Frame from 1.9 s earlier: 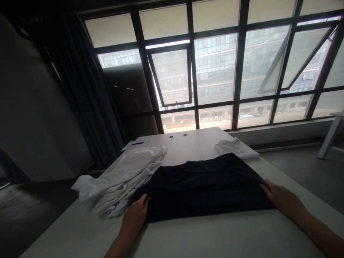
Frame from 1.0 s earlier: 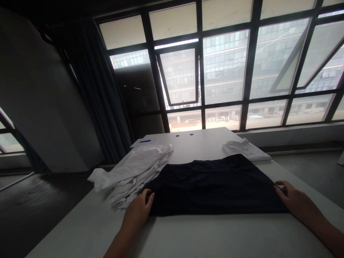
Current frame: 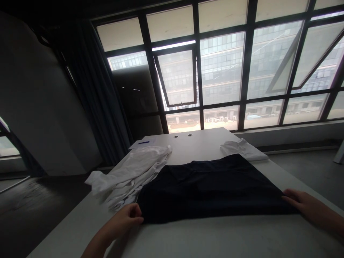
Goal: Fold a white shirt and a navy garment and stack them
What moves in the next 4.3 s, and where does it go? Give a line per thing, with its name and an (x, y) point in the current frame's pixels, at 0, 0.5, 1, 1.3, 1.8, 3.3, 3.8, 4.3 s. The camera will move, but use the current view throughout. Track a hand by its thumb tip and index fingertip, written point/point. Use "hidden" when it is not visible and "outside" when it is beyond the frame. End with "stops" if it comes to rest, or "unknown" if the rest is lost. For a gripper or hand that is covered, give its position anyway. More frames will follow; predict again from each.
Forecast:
left hand: (143, 217)/(140, 218) (145, 209)/(141, 206) (150, 198)/(150, 200) (164, 197)/(163, 186) (166, 196)/(166, 185) unknown
right hand: (284, 194)/(286, 198) (283, 196)/(282, 199) (279, 191)/(281, 197) (274, 190)/(274, 188) (203, 191)/(200, 185) (193, 197)/(194, 192) (198, 193)/(194, 191) (197, 195)/(201, 193)

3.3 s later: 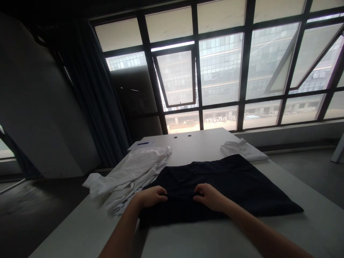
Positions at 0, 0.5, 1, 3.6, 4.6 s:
right hand: (195, 199)/(195, 194) (199, 195)/(195, 193) (198, 197)/(202, 195) unknown

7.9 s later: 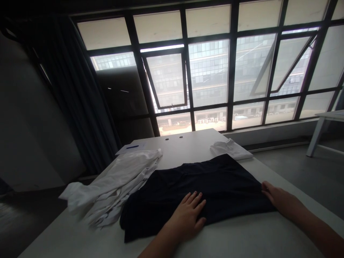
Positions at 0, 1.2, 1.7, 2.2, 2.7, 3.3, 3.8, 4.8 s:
navy garment: (197, 195) (196, 196) (197, 197) (200, 211) (203, 213) (202, 210) (202, 210) (205, 218)
left hand: (207, 222)/(208, 200) (207, 224)/(205, 198) (172, 219)/(173, 198) (169, 250)/(171, 217) (158, 184)/(158, 181) (162, 181)/(158, 179) (157, 183)/(152, 181) (143, 211)/(145, 210)
right hand: (262, 191)/(264, 193) (233, 201)/(226, 186) (246, 199)/(240, 184) (255, 215)/(248, 196) (239, 174)/(239, 174) (227, 167)/(228, 163) (234, 166)/(233, 162) (257, 191)/(254, 191)

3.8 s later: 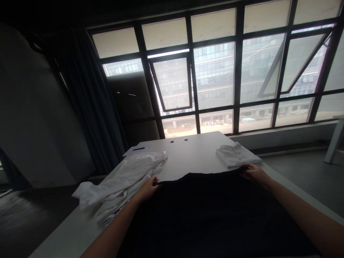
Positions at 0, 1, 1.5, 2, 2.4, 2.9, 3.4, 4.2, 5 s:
navy garment: (209, 216) (212, 225) (213, 224) (212, 224) (213, 224) (211, 223) (211, 221) (211, 222) (211, 224)
left hand: (162, 185)/(158, 184) (149, 213)/(152, 213) (152, 213)/(158, 207) (202, 217)/(201, 203) (198, 218)/(202, 216) (197, 209)/(198, 199) (199, 213)/(197, 194) (199, 214)/(196, 194) (188, 216)/(177, 194)
right hand: (242, 171)/(241, 166) (268, 199)/(265, 199) (273, 205)/(268, 206) (265, 193)/(262, 185) (266, 194)/(263, 190) (259, 195)/(252, 190) (199, 210)/(195, 194) (254, 182)/(253, 174) (217, 210)/(213, 193)

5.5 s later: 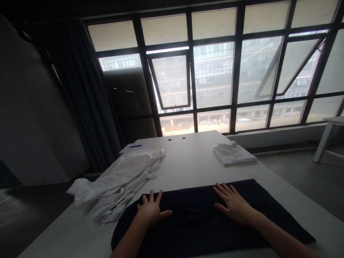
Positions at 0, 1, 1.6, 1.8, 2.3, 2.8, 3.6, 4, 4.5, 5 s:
left hand: (171, 211)/(161, 191) (204, 225)/(201, 204) unknown

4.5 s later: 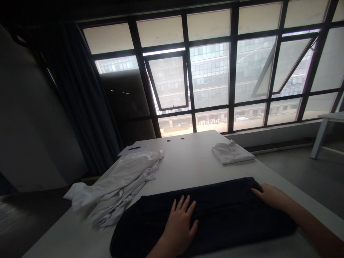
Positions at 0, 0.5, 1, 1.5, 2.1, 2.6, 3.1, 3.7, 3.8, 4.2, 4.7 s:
navy garment: (205, 216) (209, 214) (210, 211) (191, 219) (190, 219) (195, 217) (195, 218) (193, 218) stops
left hand: (200, 220)/(198, 202) (202, 224)/(202, 205) (205, 232)/(198, 200) (204, 233)/(199, 201) (191, 218)/(195, 201) (195, 184)/(193, 186) (195, 189)/(195, 184) (204, 206)/(204, 205) (205, 209)/(203, 206) (200, 208)/(197, 209) (229, 226)/(222, 201)
right hand: (254, 189)/(259, 194) (258, 184)/(257, 182) (254, 170)/(255, 169) (212, 202)/(205, 194) (200, 199)/(202, 198) (218, 176)/(220, 179) (219, 178)/(221, 179) (214, 216)/(211, 211) (211, 211)/(209, 208) (211, 202)/(216, 203) (217, 197)/(217, 199)

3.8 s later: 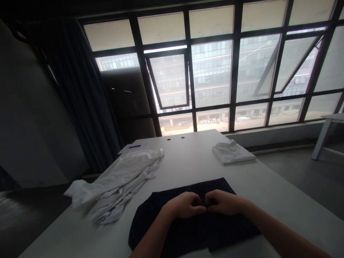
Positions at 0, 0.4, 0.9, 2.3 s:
left hand: (205, 209)/(202, 206) (200, 208)/(197, 209) (229, 226)/(222, 201) (213, 238)/(203, 199)
right hand: (211, 211)/(209, 208) (211, 202)/(216, 203) (217, 197)/(217, 199) (214, 214)/(206, 195)

